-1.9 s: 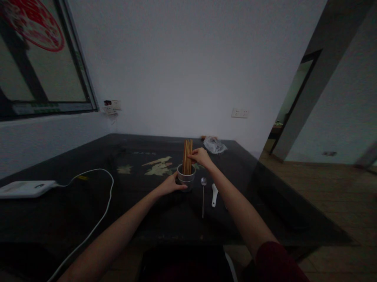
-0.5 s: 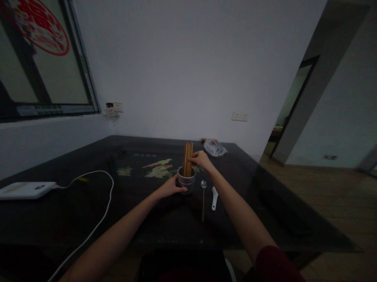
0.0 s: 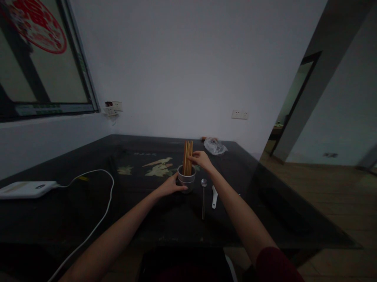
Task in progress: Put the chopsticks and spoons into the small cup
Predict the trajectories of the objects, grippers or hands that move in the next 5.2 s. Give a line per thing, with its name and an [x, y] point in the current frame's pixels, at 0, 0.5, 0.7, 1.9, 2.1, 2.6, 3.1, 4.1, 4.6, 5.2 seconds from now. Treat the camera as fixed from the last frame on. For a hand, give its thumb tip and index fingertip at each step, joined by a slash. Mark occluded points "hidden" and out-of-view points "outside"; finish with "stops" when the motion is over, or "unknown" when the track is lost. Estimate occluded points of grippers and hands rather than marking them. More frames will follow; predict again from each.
left hand: [187, 189]/[186, 173] [188, 189]/[186, 174] [187, 189]/[186, 174] [187, 189]/[187, 175] [187, 189]/[186, 175] [185, 189]/[186, 173] [185, 189]/[186, 174] [185, 188]/[186, 171] [180, 165]/[180, 163] [208, 195]/[204, 192]
right hand: [188, 158]/[190, 157] [190, 157]/[191, 158] [189, 157]/[192, 158] [189, 160]/[190, 159] [190, 160]/[191, 159] [189, 161]/[191, 159] [189, 161]/[191, 161] [210, 172]/[208, 175] [212, 172]/[210, 175] [218, 173]/[217, 175]

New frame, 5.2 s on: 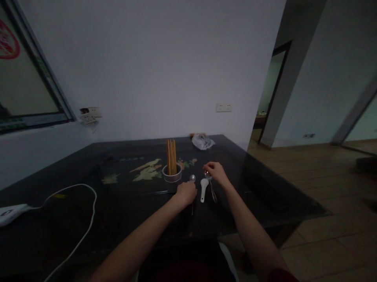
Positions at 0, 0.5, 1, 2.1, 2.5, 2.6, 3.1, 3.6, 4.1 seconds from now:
long round-bowled metal spoon: [193, 182] [193, 189] [193, 191] [155, 148] [155, 155] [159, 156] [166, 159] stops
left hand: [196, 190]/[193, 188] [193, 187]/[191, 187] [193, 190]/[191, 191] [160, 147]/[160, 151] [161, 153]/[162, 155] [165, 155]/[164, 157] [170, 160]/[170, 163] [170, 161]/[168, 163] [172, 164]/[169, 166]
right hand: [205, 167]/[203, 170] [203, 168]/[202, 171] [203, 168]/[202, 172] [194, 162]/[193, 163] [181, 174]/[184, 162] [178, 181]/[181, 164] [172, 188]/[176, 167] [171, 187]/[176, 169] [171, 187]/[176, 170]

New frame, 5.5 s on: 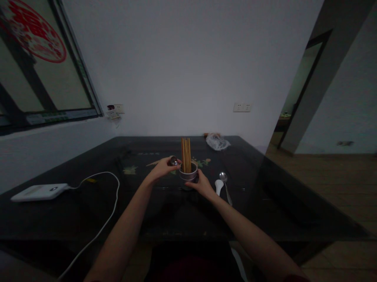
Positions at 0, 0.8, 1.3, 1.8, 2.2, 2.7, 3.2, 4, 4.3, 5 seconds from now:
left hand: [180, 167]/[180, 164] [184, 162]/[181, 164] [183, 163]/[180, 164] [179, 158]/[174, 159] [171, 152]/[168, 159] [175, 152]/[172, 162] [193, 185]/[188, 191] [195, 196]/[191, 200] stops
right hand: [186, 184]/[191, 170] [186, 184]/[191, 170] [185, 184]/[191, 169] [185, 184]/[191, 169] [186, 185]/[191, 170] [186, 186]/[191, 170] [203, 173]/[206, 163] [224, 180]/[227, 180] [224, 181]/[227, 181] [227, 181]/[229, 180]

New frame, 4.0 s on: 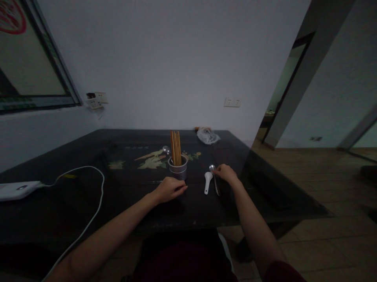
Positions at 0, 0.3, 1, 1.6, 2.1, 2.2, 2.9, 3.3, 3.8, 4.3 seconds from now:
oval metal spoon: [214, 177] [215, 177] [217, 176] [218, 177] [218, 173] [218, 170] [199, 146] [183, 144] [177, 153] [178, 156]
left hand: [185, 188]/[181, 192] [186, 189]/[181, 193] [187, 190]/[182, 194] [186, 190]/[182, 193] [184, 188]/[180, 192] [184, 188]/[179, 192] [170, 179]/[169, 171] [181, 177]/[175, 160] stops
right hand: [213, 172]/[216, 172] [213, 173]/[216, 173] [216, 173]/[218, 172] [216, 176]/[219, 172] [217, 172]/[219, 172] [216, 168]/[217, 169] [205, 148]/[207, 150] [189, 144]/[191, 145] [181, 152]/[181, 154] [181, 156]/[182, 158]

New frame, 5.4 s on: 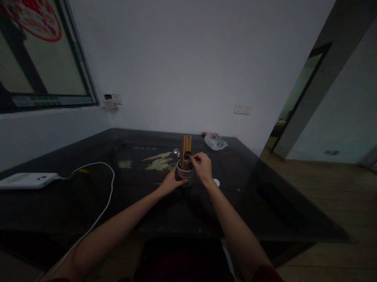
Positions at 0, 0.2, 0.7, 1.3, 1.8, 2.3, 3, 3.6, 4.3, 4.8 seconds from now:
white ceramic soup spoon: [216, 184] [216, 184] [216, 184] [216, 184] [216, 184] [216, 184] [216, 184] [216, 184] [223, 190] [225, 195]
left hand: [188, 181]/[184, 166] [188, 181]/[184, 166] [188, 181]/[183, 166] [187, 181]/[183, 166] [186, 178]/[181, 164] [185, 176]/[180, 162] [173, 162]/[173, 162] [218, 187]/[217, 188] [217, 182]/[210, 184] [220, 188]/[212, 190]
right hand: [192, 157]/[191, 161] [189, 155]/[188, 159] [190, 155]/[188, 154] [218, 167]/[216, 169] [216, 168]/[214, 171] [216, 168]/[215, 171] stops

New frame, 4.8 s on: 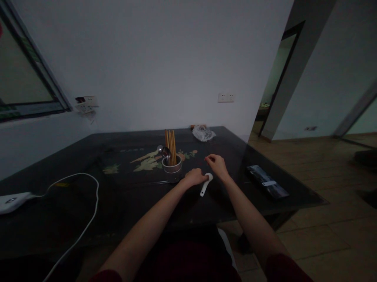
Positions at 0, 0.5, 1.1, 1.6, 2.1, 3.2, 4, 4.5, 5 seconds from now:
white ceramic soup spoon: [206, 184] [204, 183] [204, 181] [171, 147] [166, 145] [175, 157] [176, 161] stops
left hand: [209, 177]/[203, 180] [207, 177]/[203, 181] [212, 176]/[205, 179] [171, 149]/[169, 151] [166, 147]/[165, 150] [174, 158]/[174, 160] [170, 154]/[170, 157] [157, 156]/[158, 157] [166, 172]/[167, 165]
right hand: [207, 158]/[205, 161] [207, 158]/[205, 160] [208, 157]/[206, 159] [198, 158]/[197, 161] [176, 178]/[178, 160] [171, 176]/[175, 162] [172, 176]/[176, 161] [172, 176]/[176, 160] [173, 179]/[176, 162]

